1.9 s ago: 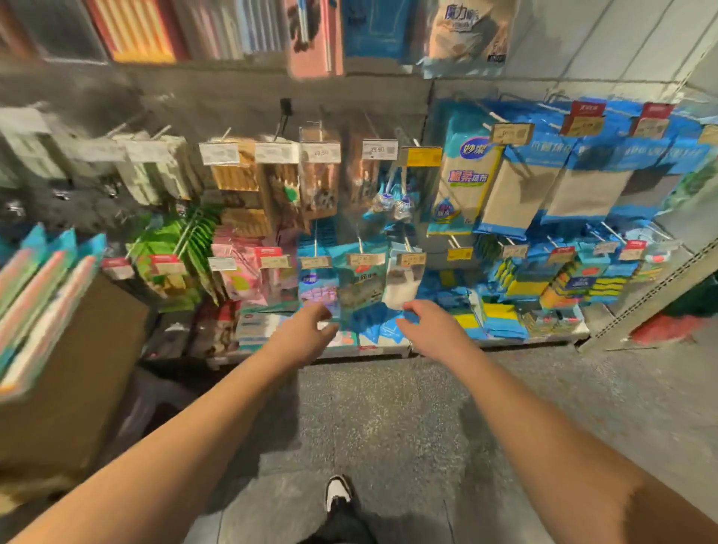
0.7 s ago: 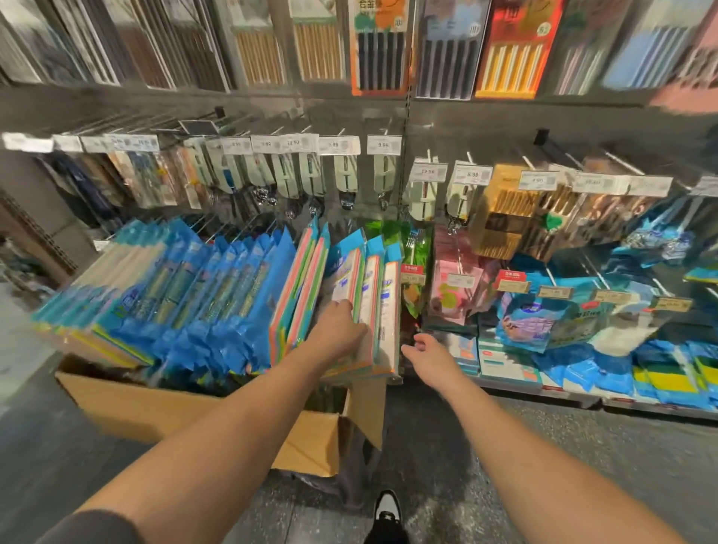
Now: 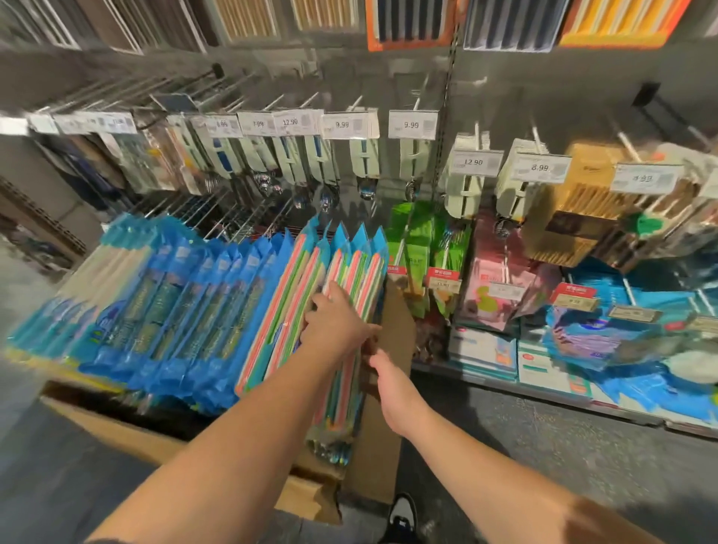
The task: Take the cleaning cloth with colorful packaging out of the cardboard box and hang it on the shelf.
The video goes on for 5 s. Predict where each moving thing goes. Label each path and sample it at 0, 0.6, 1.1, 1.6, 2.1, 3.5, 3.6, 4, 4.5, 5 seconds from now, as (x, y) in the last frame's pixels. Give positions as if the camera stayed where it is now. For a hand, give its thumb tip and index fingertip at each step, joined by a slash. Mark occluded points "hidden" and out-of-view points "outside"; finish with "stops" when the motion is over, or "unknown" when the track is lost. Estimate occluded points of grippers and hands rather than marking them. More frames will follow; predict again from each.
teal pack of colorful cleaning cloths: (359, 337) (358, 339) (427, 407) outside outside outside outside outside outside outside
teal pack of colorful cleaning cloths: (346, 331) (333, 337) (371, 391) (532, 518) outside outside outside outside outside outside
teal pack of colorful cleaning cloths: (328, 325) (318, 338) (363, 415) outside outside outside outside outside outside outside
left hand: (378, 329)/(330, 285) (361, 320)/(339, 281) (415, 401)/(378, 353) outside/(597, 506) outside outside outside outside outside outside
right hand: (366, 352)/(369, 343) (381, 330)/(383, 334) (463, 395)/(429, 403) outside outside outside outside outside outside outside

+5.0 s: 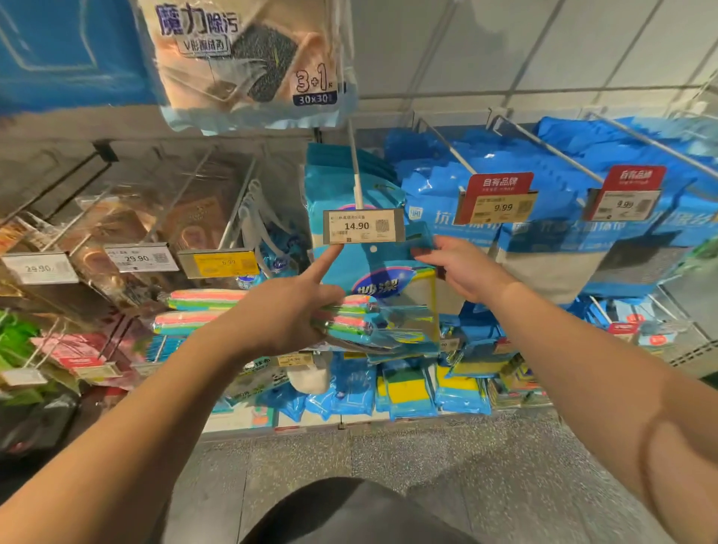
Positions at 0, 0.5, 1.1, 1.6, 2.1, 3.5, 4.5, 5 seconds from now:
teal pack of colorful cleaning cloths: (387, 289) (372, 248) (360, 248) (361, 247) (358, 237) (354, 262) hidden hidden
teal pack of colorful cleaning cloths: (353, 308) (365, 278) (375, 268) (383, 262) (391, 258) (432, 328) (375, 285) (369, 274)
teal pack of colorful cleaning cloths: (348, 331) (347, 311) (348, 311) (349, 307) (351, 302) (349, 381) (365, 292) (362, 293)
hinged 14.90 price tag holder: (363, 227) (363, 200) (362, 201) (361, 200) (361, 200) (362, 227) (363, 201) (362, 201)
left hand: (323, 328)/(324, 313) (319, 307)/(329, 285) (323, 306)/(333, 281) (326, 309)/(336, 283) (325, 307)/(349, 280) (338, 378)/(350, 354) (334, 300)/(356, 278) (330, 299)/(364, 276)
right hand: (412, 259)/(403, 249) (396, 243)/(396, 246) (402, 231)/(395, 228) (398, 231)/(396, 227) (395, 203)/(391, 215) (457, 269)/(446, 268) (402, 225)/(399, 224) (401, 223)/(400, 220)

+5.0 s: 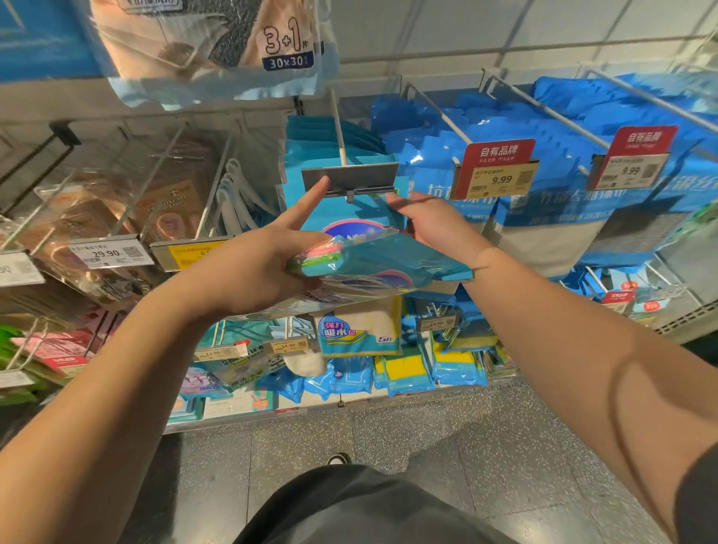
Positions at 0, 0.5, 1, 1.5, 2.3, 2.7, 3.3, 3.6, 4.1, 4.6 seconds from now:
teal pack of colorful cleaning cloths: (359, 264) (355, 242) (363, 256) (363, 256) hidden hidden hidden hidden hidden hidden
teal pack of colorful cleaning cloths: (353, 280) (345, 278) (347, 286) (392, 300) (361, 285) (359, 282) (348, 276) (343, 244) stops
hinged 14.90 price tag holder: (349, 178) (349, 179) (348, 177) (350, 179) (348, 179) (348, 179) (350, 208) stops
left hand: (319, 288)/(355, 263) (311, 289)/(348, 256) (322, 284)/(360, 255) (350, 301)/(357, 207) (344, 269)/(339, 201) (345, 270)/(339, 212) (319, 286)/(306, 298) (317, 254)/(310, 266) (317, 258)/(304, 273) (182, 456)/(185, 444)
right hand: (392, 201)/(390, 198) (384, 187)/(375, 190) (436, 292)/(422, 250) (465, 234)/(455, 233) (374, 202)/(370, 205) (377, 200)/(374, 205) (380, 272)/(384, 288) (374, 251)/(380, 259) (369, 251)/(387, 262) (279, 451)/(306, 426)

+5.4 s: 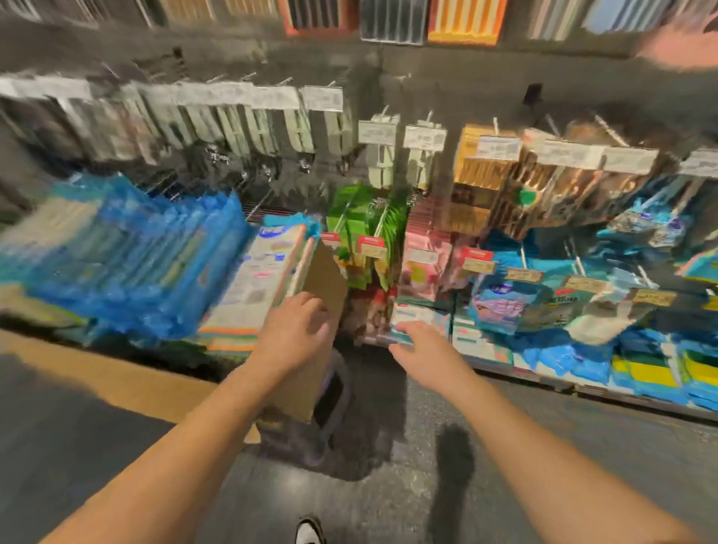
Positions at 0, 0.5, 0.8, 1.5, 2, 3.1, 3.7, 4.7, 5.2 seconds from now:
teal pack of colorful cleaning cloths: (301, 275) (301, 275) (258, 281) (244, 252) (539, 344) outside outside outside outside
teal pack of colorful cleaning cloths: (256, 283) (245, 273) (228, 272) (204, 241) (490, 317) outside outside outside outside
left hand: (326, 320)/(324, 312) (254, 282)/(248, 282) (249, 252)/(235, 259) (224, 251)/(216, 243) (498, 362)/(488, 329) outside outside outside outside
right hand: (389, 341)/(394, 321) (276, 287)/(299, 291) (261, 278)/(250, 281) (302, 265)/(299, 264) (587, 320)/(563, 309) outside outside outside outside

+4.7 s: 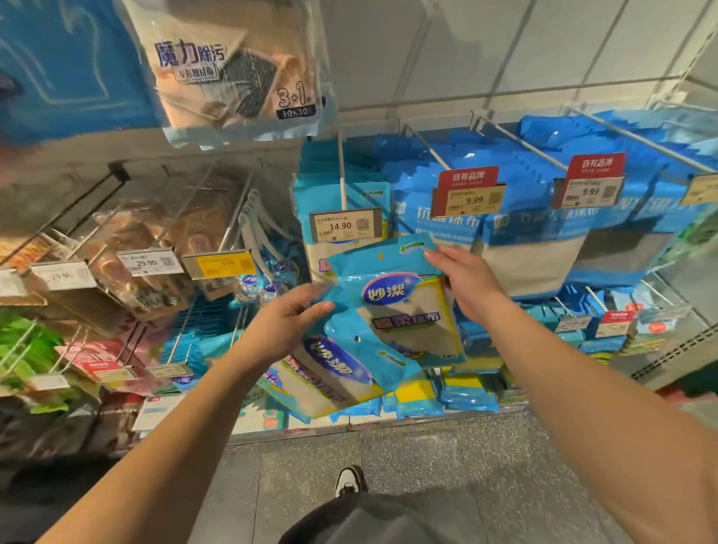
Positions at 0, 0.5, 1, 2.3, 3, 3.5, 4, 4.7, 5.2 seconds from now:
teal pack of colorful cleaning cloths: (404, 308) (375, 268) (360, 246) (348, 229) (348, 229) hidden hidden hidden hidden
teal pack of colorful cleaning cloths: (331, 365) (338, 309) (331, 305) (341, 300) (363, 309) (363, 295) (351, 288) (359, 284) (355, 280)
hinged 14.90 price tag holder: (347, 225) (346, 212) (344, 200) stops
left hand: (329, 304)/(339, 305) (344, 264)/(326, 281) (333, 251)/(332, 265) (331, 245)/(327, 263) (333, 232)/(344, 219) (318, 229)/(326, 206) (316, 233)/(326, 209) (321, 231)/(331, 208) (321, 228)/(331, 207)
right hand: (425, 254)/(420, 250) (398, 243)/(394, 236) (383, 219)/(388, 222) (428, 237)/(419, 241) (432, 265)/(422, 259) (380, 228)/(382, 231) (379, 219)/(376, 219) (378, 212)/(372, 223) (377, 199)/(375, 211)

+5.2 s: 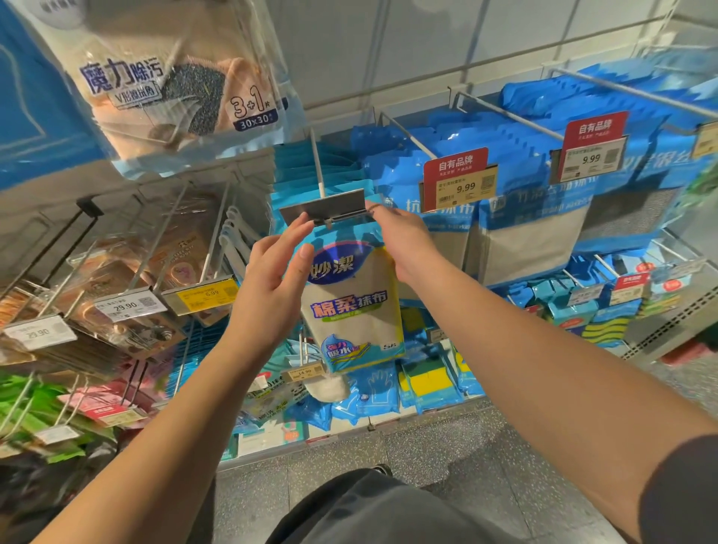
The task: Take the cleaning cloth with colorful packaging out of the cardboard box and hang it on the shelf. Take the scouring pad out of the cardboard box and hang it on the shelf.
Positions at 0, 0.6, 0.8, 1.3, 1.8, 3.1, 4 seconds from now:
hinged 14.90 price tag holder: (323, 207) (323, 208) (331, 227) (334, 237) (334, 237) hidden hidden
left hand: (303, 245)/(311, 219) (310, 251)/(319, 225) (317, 269)/(325, 256) (314, 300)/(309, 308) (312, 297)/(305, 310) outside outside
right hand: (361, 201)/(360, 213) (368, 209)/(366, 221) (373, 210)/(371, 222) (371, 274)/(384, 284) (369, 279)/(389, 280) outside outside

